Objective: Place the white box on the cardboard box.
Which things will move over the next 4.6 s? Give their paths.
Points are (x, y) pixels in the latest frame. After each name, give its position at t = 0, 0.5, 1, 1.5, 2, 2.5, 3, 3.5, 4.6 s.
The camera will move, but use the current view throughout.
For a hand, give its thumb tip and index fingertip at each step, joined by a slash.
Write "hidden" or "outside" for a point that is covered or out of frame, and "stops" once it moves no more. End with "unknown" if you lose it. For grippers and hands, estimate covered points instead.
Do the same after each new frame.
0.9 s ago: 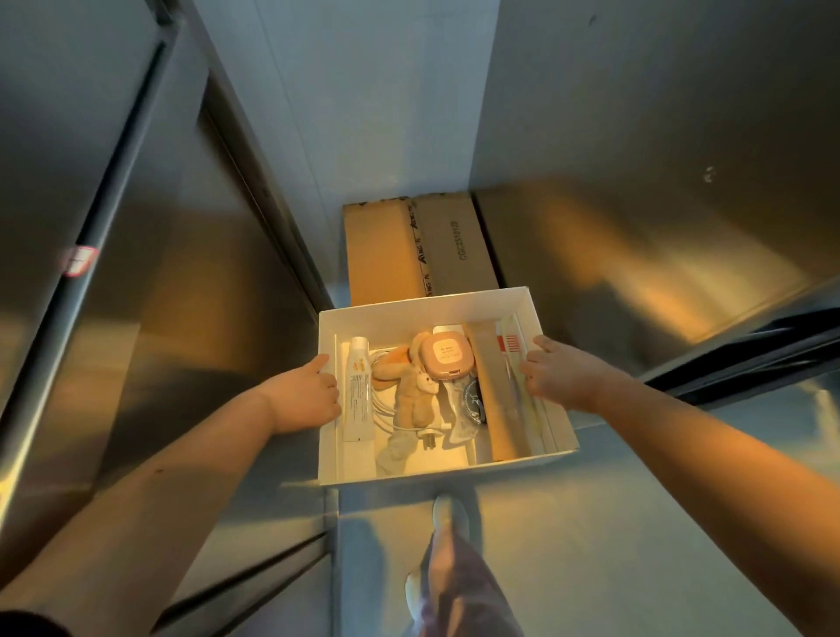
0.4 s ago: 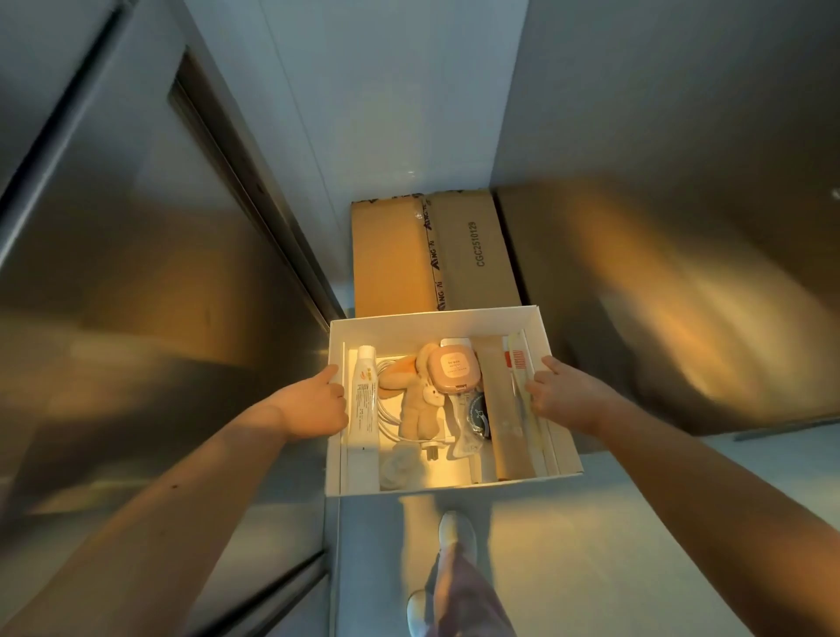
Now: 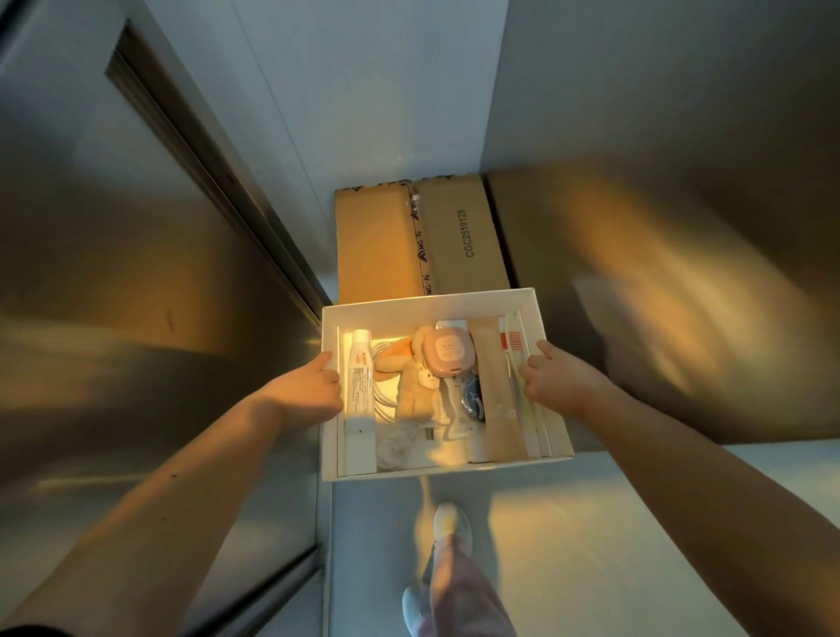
white box with toiletries and plush toy: (438, 384) (438, 382) (436, 394) (438, 394) (434, 369) (429, 327) (426, 298) (423, 270) (412, 214)
left hand: (308, 398)/(337, 381) (314, 414)/(343, 391) (398, 442)/(393, 394) (402, 460)/(387, 414) (404, 435)/(384, 381) (400, 409)/(375, 359) (403, 357)/(379, 314) (403, 326)/(377, 289) (393, 262)/(369, 228)
right hand: (552, 385)/(528, 368) (554, 399)/(531, 375) (509, 428)/(498, 391) (485, 464)/(500, 403) (480, 428)/(492, 370) (471, 384)/(484, 328) (467, 353)/(479, 300) (465, 322)/(475, 272) (453, 263)/(462, 218)

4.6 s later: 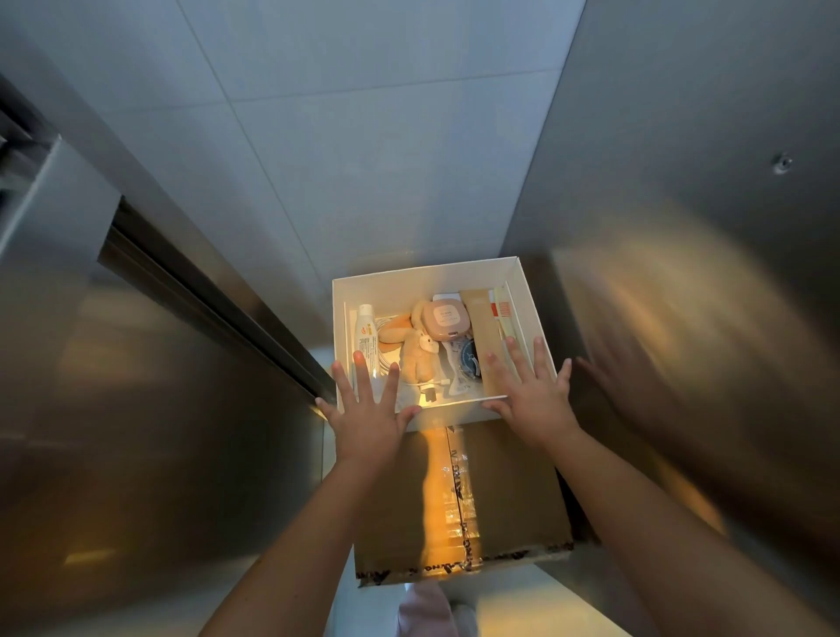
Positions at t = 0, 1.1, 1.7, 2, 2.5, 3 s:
white box with toiletries and plush toy: (436, 344) (430, 317) (430, 334) (429, 334) stops
left hand: (415, 401)/(386, 354) (411, 368)/(388, 326) (411, 386)/(388, 344) (409, 386)/(388, 344) (411, 376)/(391, 335) (407, 378)/(389, 335)
right hand: (481, 396)/(490, 344) (475, 366)/(484, 316) (474, 384)/(484, 332) (473, 383)/(483, 333) (474, 373)/(484, 323) (475, 375)/(486, 330)

